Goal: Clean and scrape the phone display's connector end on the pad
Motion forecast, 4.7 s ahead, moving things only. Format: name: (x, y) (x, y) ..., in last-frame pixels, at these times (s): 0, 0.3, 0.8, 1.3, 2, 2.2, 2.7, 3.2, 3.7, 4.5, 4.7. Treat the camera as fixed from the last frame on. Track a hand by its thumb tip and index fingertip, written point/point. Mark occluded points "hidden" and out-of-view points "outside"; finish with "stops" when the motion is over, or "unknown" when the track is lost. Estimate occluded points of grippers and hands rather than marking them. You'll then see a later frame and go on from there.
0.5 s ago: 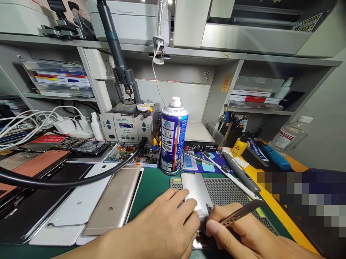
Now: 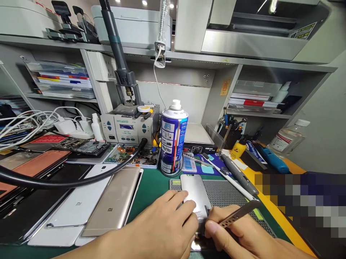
metal tweezers with perforated handle: (232, 217) (233, 217) (233, 216) (233, 215) (234, 219) (236, 220) (239, 226) (238, 228) (238, 227) (238, 227) (242, 229)
left hand: (192, 233)/(194, 221) (192, 232)/(195, 220) (191, 233)/(195, 222) (190, 238)/(195, 224) (190, 237)/(194, 224) (191, 234)/(194, 225) (189, 238)/(195, 226) (190, 242)/(194, 227) (191, 240)/(196, 224) (190, 242)/(194, 227) (191, 240)/(192, 228)
right hand: (214, 226)/(206, 242) (214, 223)/(209, 242) (211, 220)/(208, 240) (210, 216)/(211, 239) (210, 224)/(208, 240) (210, 225)/(204, 235) (210, 231)/(212, 251) (207, 229)/(210, 250) (210, 230)/(210, 246) (206, 229)/(208, 247) (208, 232)/(209, 245)

